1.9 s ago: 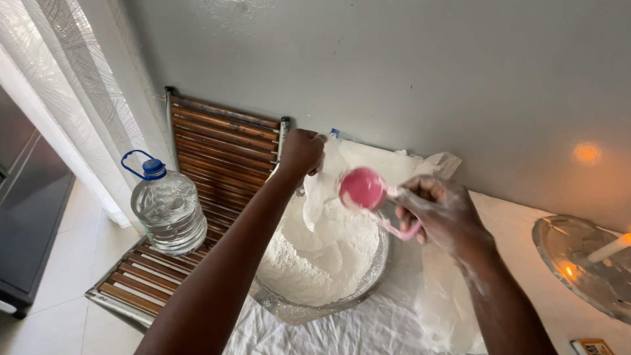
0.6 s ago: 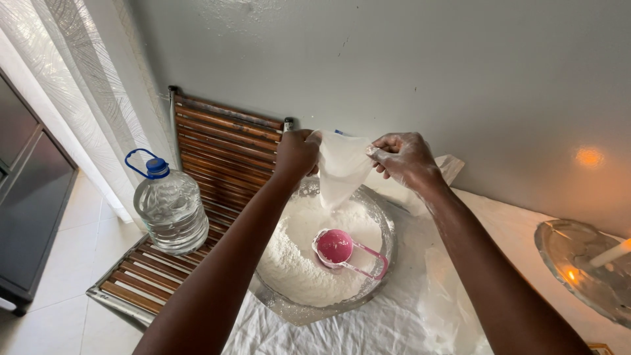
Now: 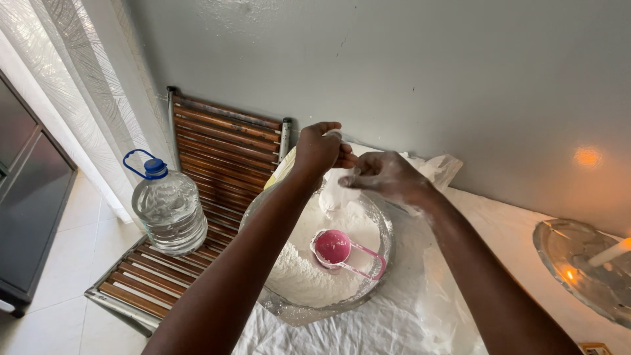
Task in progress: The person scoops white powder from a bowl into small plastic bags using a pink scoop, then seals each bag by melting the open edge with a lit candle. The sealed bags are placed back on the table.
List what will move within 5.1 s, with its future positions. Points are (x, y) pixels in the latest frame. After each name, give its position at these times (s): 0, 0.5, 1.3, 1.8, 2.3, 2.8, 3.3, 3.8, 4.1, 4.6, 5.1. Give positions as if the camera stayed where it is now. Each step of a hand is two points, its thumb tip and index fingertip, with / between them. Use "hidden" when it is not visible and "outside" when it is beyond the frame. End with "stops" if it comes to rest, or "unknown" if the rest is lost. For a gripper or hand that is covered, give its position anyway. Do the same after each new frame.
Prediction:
small clear plastic bag with white powder: (336, 185) (332, 188) (340, 170) (341, 173) (336, 195) (333, 192) (336, 199) (332, 197) (322, 191) (310, 197) (321, 194)
left hand: (337, 132)/(339, 129) (347, 138)/(354, 135) (324, 173)/(316, 173) (324, 171)/(317, 175) (318, 181)/(314, 170) (312, 201)/(305, 180) (284, 194)/(285, 184) (299, 172)/(302, 158) (314, 175)/(306, 151) (298, 158)/(277, 169) (313, 160)/(305, 154)
right hand: (342, 180)/(351, 182) (331, 182)/(335, 163) (359, 170)/(360, 171) (346, 175)/(353, 173) (342, 188)/(347, 144) (323, 162)/(321, 155) (357, 170)/(354, 162) (373, 185)/(373, 174) (363, 178)/(364, 167) (354, 193)/(352, 169) (348, 177)/(344, 170)

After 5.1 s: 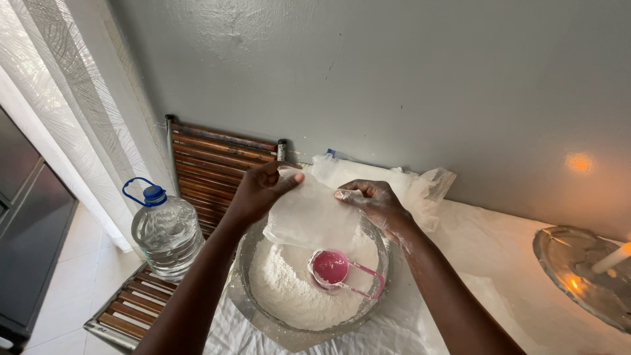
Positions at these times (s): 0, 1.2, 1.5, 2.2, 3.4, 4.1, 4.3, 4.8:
small clear plastic bag with white powder: (314, 213) (317, 221) (317, 226) (316, 224) (320, 223) (317, 221) (314, 225) (305, 218)
left hand: (304, 180)/(296, 174) (299, 183)/(303, 178) (306, 180)/(307, 188) (312, 194)/(313, 190) (305, 204)/(307, 199) (302, 197)/(303, 191) (296, 191)/(296, 184) (283, 185)/(280, 181)
right hand: (340, 195)/(336, 188) (330, 190)/(329, 182) (330, 195)/(331, 192) (335, 198)/(332, 194) (332, 204)/(329, 195) (342, 203)/(340, 193) (345, 206)/(343, 198) (352, 210)/(346, 207)

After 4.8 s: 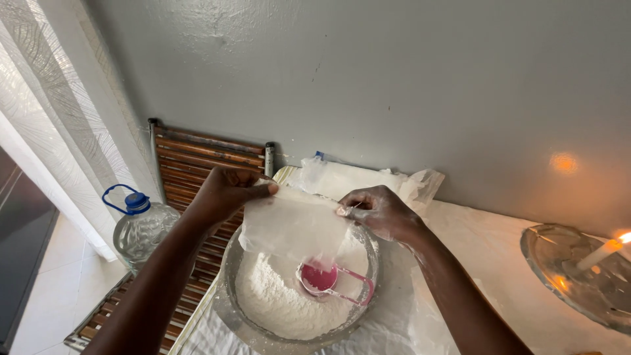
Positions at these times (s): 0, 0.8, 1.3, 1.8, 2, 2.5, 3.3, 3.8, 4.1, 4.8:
small clear plastic bag with white powder: (295, 224) (325, 235) (325, 226) (413, 229) (470, 244) (466, 261) (531, 274) (602, 273) (610, 277) (609, 272)
left hand: (271, 190)/(268, 186) (292, 197)/(298, 194) (295, 200)/(294, 188) (389, 199)/(399, 196) (449, 211)/(456, 205) (474, 232)/(475, 224) (515, 234)/(510, 234) (576, 243)/(569, 246) (587, 247)/(578, 250) (581, 244)/(574, 248)
right hand: (342, 214)/(336, 212) (376, 212)/(367, 208) (363, 208)/(361, 195) (461, 242)/(459, 213) (482, 234)/(477, 213) (473, 241)/(469, 245) (592, 274)/(583, 269) outside outside outside

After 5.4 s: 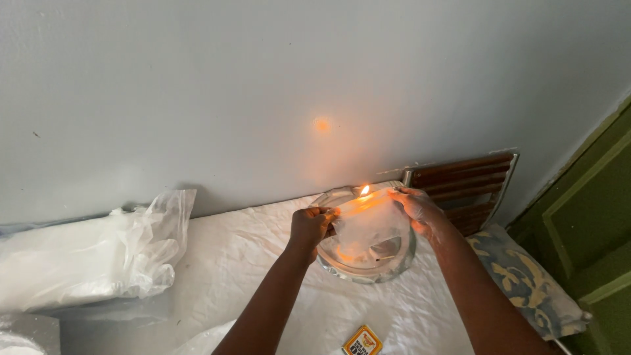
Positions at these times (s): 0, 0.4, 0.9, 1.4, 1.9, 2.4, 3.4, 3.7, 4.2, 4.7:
small clear plastic bag with white powder: (371, 223) (388, 222) (396, 270) (404, 289) (401, 293) (365, 237) (386, 219) (373, 221) (378, 242) (389, 273)
left hand: (337, 210)/(334, 213) (350, 221)/(350, 219) (380, 274)/(376, 247) (413, 326)/(350, 195) (392, 302)/(376, 257) (328, 225)/(327, 224) (349, 213)/(350, 211) (337, 210)/(336, 214) (358, 252)/(326, 201) (381, 280)/(349, 196)
right hand: (386, 192)/(386, 193) (424, 193)/(418, 195) (418, 232)/(412, 234) (423, 251)/(416, 255) (425, 253)/(415, 257) (395, 208)/(392, 210) (405, 189)/(405, 192) (394, 192)/(393, 195) (400, 211)/(393, 211) (410, 229)/(402, 232)

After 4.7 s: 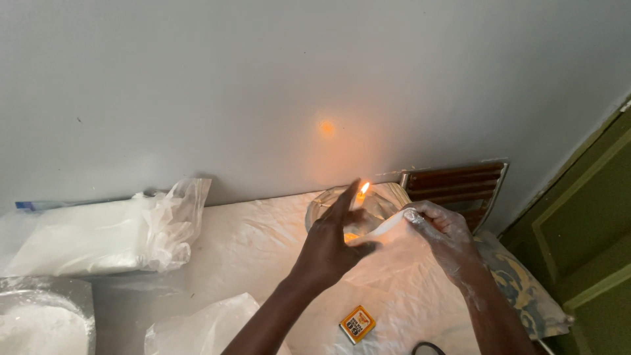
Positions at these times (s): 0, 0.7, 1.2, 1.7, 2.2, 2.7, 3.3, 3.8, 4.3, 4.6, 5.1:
small clear plastic bag with white powder: (388, 248) (392, 247) (364, 224) (377, 212) (388, 207) (386, 209) (381, 242) (287, 286) outside outside outside
left hand: (382, 250)/(357, 180) (383, 261)/(357, 205) (340, 214)/(337, 213) (351, 200)/(346, 201) (358, 203)/(351, 200) (352, 205)/(341, 199) (367, 245)/(360, 222) (266, 300)/(210, 212) outside outside outside
right hand: (407, 213)/(401, 216) (413, 213)/(404, 215) (391, 199)/(388, 197) (397, 188)/(397, 190) (408, 182)/(407, 185) (407, 185)/(406, 188) (398, 209)/(391, 208) (299, 239)/(290, 233) outside outside outside

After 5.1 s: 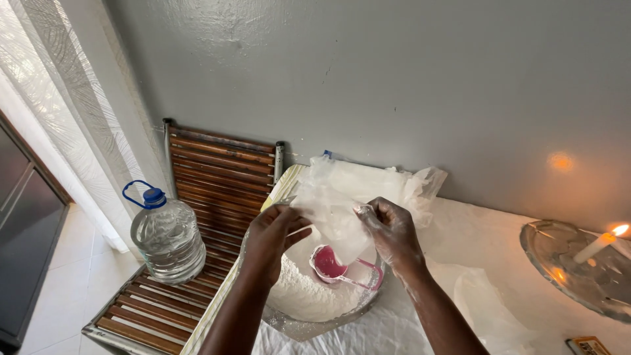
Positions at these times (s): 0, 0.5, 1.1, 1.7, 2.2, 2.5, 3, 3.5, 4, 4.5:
small clear plastic bag with white powder: (332, 217) (322, 226) (313, 210) (316, 239) (326, 226) (320, 227) (318, 226) (317, 228) (316, 227) (333, 214)
left hand: (301, 209)/(301, 213) (287, 207)/(289, 198) (322, 214)/(307, 201) (308, 217)/(311, 209) (276, 229)/(270, 235) (299, 221)/(313, 222) (292, 212)/(299, 218) (282, 214)/(293, 219) (265, 210)/(297, 192) (262, 213)/(281, 214)
right hand: (358, 211)/(362, 221) (346, 218)/(349, 224) (320, 241)/(324, 239) (347, 238)/(342, 223) (355, 230)/(354, 224) (348, 230)/(348, 227) (348, 238)/(349, 229) (348, 241)/(349, 231) (348, 238)/(346, 227) (368, 228)/(366, 221)

